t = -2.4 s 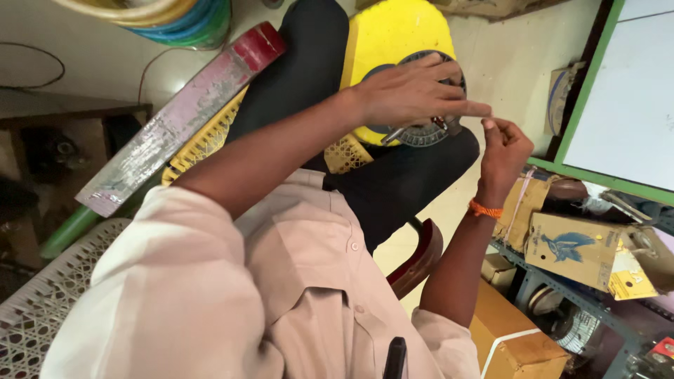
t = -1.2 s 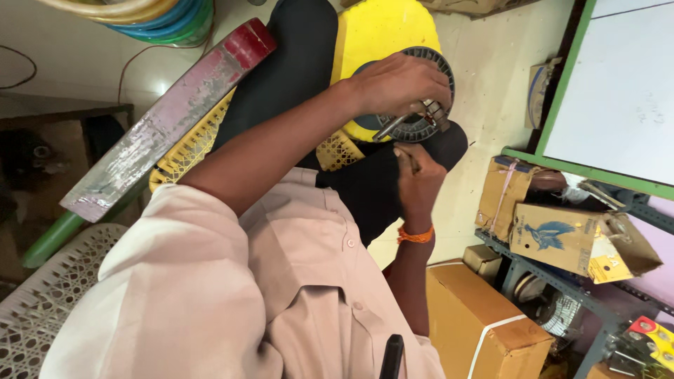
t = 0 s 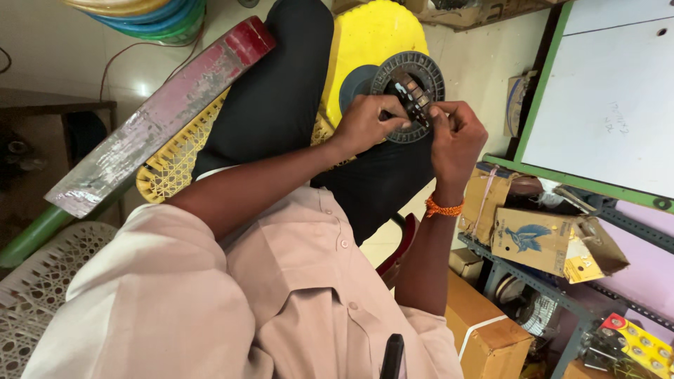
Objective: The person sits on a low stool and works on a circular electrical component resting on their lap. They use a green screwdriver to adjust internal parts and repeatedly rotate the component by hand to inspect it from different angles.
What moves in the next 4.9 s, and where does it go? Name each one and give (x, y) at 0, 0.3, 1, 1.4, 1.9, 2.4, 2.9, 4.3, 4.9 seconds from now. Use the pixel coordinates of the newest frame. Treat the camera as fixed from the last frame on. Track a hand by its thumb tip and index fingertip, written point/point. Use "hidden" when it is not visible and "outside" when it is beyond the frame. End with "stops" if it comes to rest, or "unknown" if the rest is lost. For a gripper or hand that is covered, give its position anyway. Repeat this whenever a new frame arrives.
round slotted metal motor stator: (412, 97) (413, 98) (415, 97) (417, 113) (420, 110) (416, 98) (416, 98) (419, 112) (417, 99)
left hand: (407, 123)/(405, 117) (407, 120)/(403, 118) (415, 128)/(430, 118) (415, 105)/(468, 99) (419, 115)/(449, 107) (392, 132)/(403, 133) (406, 118)/(401, 110) (414, 108)/(466, 100) (393, 132)/(401, 131)
right hand: (435, 108)/(436, 109) (439, 100)/(437, 103) (452, 115)/(451, 115) (465, 135)/(462, 138) (408, 146)/(411, 143) (398, 155)/(402, 150) (446, 102)/(447, 104) (437, 147)/(438, 143) (402, 154)/(405, 147)

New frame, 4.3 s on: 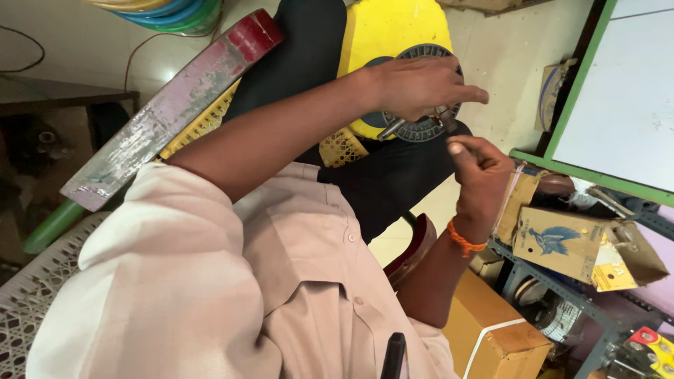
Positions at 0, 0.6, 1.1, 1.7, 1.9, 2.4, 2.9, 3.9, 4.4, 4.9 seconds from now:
round slotted metal motor stator: (435, 108) (433, 95) (429, 94) (433, 93) (437, 110) (436, 109) (437, 107) (430, 92) (430, 96) (438, 111)
left hand: (429, 104)/(487, 96) (405, 129)/(414, 129) (423, 114)/(415, 114) (429, 118)/(465, 115) (430, 100)/(492, 97) (424, 112)/(467, 99) (434, 119)/(451, 107) (421, 120)/(417, 115) (423, 109)/(416, 113) (431, 103)/(491, 99)
right hand: (452, 147)/(453, 142) (415, 153)/(418, 146) (462, 95)/(464, 95) (473, 118)/(471, 116) (479, 129)/(477, 127) (452, 139)/(455, 137) (428, 140)/(429, 132) (463, 104)/(468, 106) (464, 99)/(466, 101) (483, 134)/(481, 133)

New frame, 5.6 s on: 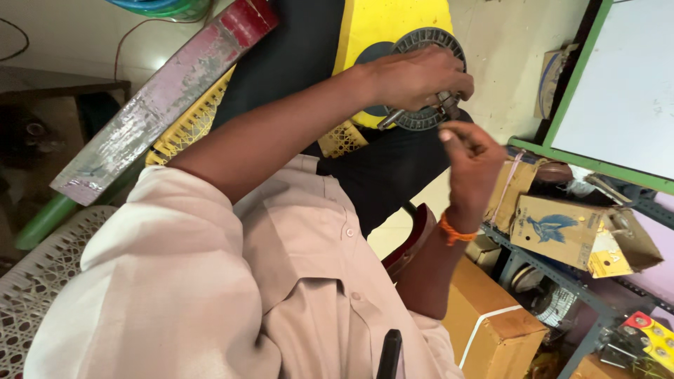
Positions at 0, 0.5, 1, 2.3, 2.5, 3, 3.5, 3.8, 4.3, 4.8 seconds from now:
round slotted metal motor stator: (438, 95) (431, 82) (430, 78) (435, 93) (436, 92) (432, 83) (430, 81) (431, 82) (431, 83) (437, 99)
left hand: (438, 105)/(462, 92) (411, 117)/(420, 115) (422, 103)/(419, 93) (433, 97)/(488, 71) (431, 98)/(482, 76) (407, 119)/(414, 116) (423, 101)/(423, 91) (421, 107)/(418, 104) (427, 100)/(424, 92) (427, 89)/(495, 79)
right hand: (442, 134)/(443, 126) (418, 142)/(422, 137) (455, 93)/(460, 92) (447, 129)/(449, 126) (424, 127)/(427, 124) (413, 151)/(419, 147) (467, 82)/(474, 87) (463, 81)/(467, 83) (473, 90)/(474, 93) (477, 125)/(478, 122)

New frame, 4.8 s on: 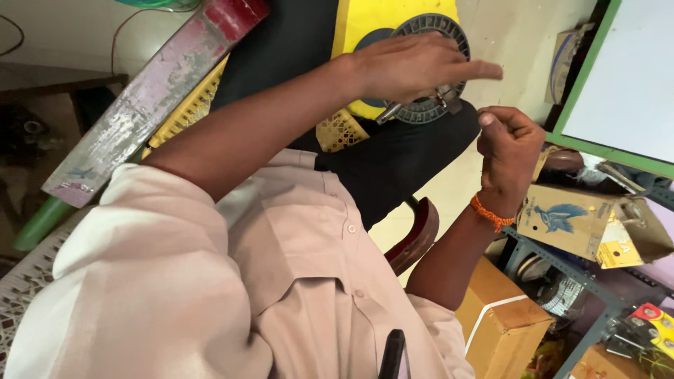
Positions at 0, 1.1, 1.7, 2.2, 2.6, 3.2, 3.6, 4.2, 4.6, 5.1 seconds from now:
round slotted metal motor stator: (439, 89) (442, 86) (434, 70) (434, 68) (433, 69) (434, 73) (433, 67) (438, 85) (440, 85) (443, 80)
left hand: (429, 78)/(501, 67) (436, 85)/(478, 78) (413, 107)/(416, 103) (425, 98)/(425, 100) (424, 89)/(419, 93) (427, 92)/(423, 94) (441, 107)/(455, 98) (433, 81)/(510, 60) (438, 83)/(497, 66) (422, 102)/(451, 107)
right hand: (482, 117)/(483, 113) (420, 120)/(423, 118) (446, 125)/(449, 123) (459, 73)/(459, 73) (458, 70)/(458, 70) (463, 65)/(465, 66) (480, 91)/(478, 90) (469, 120)/(468, 118) (459, 121)/(461, 117) (421, 129)/(423, 122)

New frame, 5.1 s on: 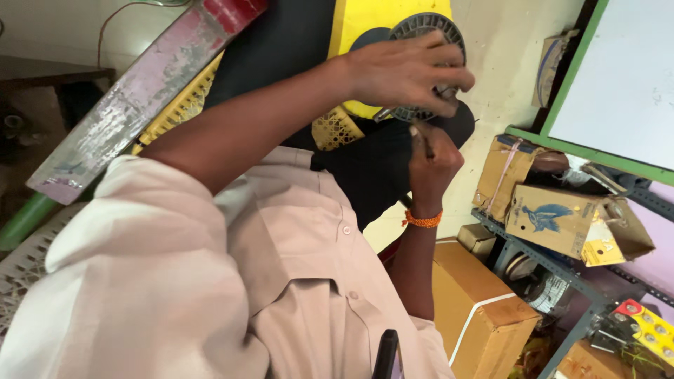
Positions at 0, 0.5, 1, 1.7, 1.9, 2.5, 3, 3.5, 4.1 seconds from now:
left hand: (416, 102)/(445, 107) (413, 105)/(414, 96) (420, 93)/(416, 96) (435, 78)/(496, 73) (422, 78)/(498, 67) (413, 105)/(442, 108) (420, 113)/(417, 103) (422, 94)/(415, 98) (440, 83)/(506, 75)
right hand: (415, 128)/(416, 121) (459, 103)/(464, 106) (457, 71)/(458, 70) (487, 114)/(482, 116) (476, 122)/(472, 120) (408, 126)/(411, 122) (460, 104)/(465, 109) (455, 71)/(454, 73) (480, 109)/(476, 111)

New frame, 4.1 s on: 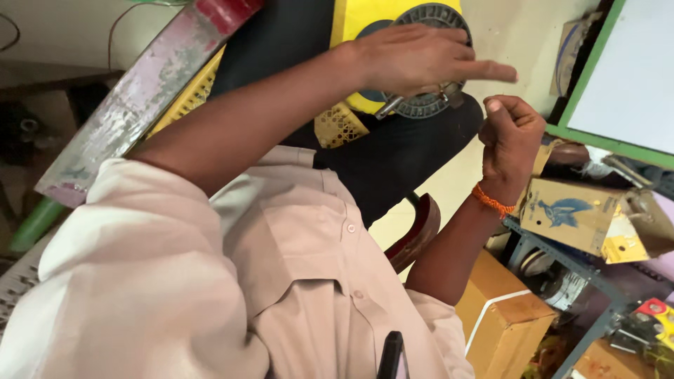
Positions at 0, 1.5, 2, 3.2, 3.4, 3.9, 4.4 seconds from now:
round slotted metal motor stator: (441, 84) (435, 63) (434, 65) (441, 70) (437, 66) stops
left hand: (448, 76)/(519, 66) (424, 93)/(419, 86) (430, 95)/(428, 90) (425, 94)/(454, 102) (409, 104)/(418, 100) (431, 93)/(423, 87) (432, 94)/(430, 87)
right hand: (491, 102)/(487, 104) (468, 73)/(472, 75) (478, 68)/(478, 71) (417, 118)/(423, 116) (419, 132)/(425, 130) (463, 77)/(468, 78) (470, 67)/(472, 66)

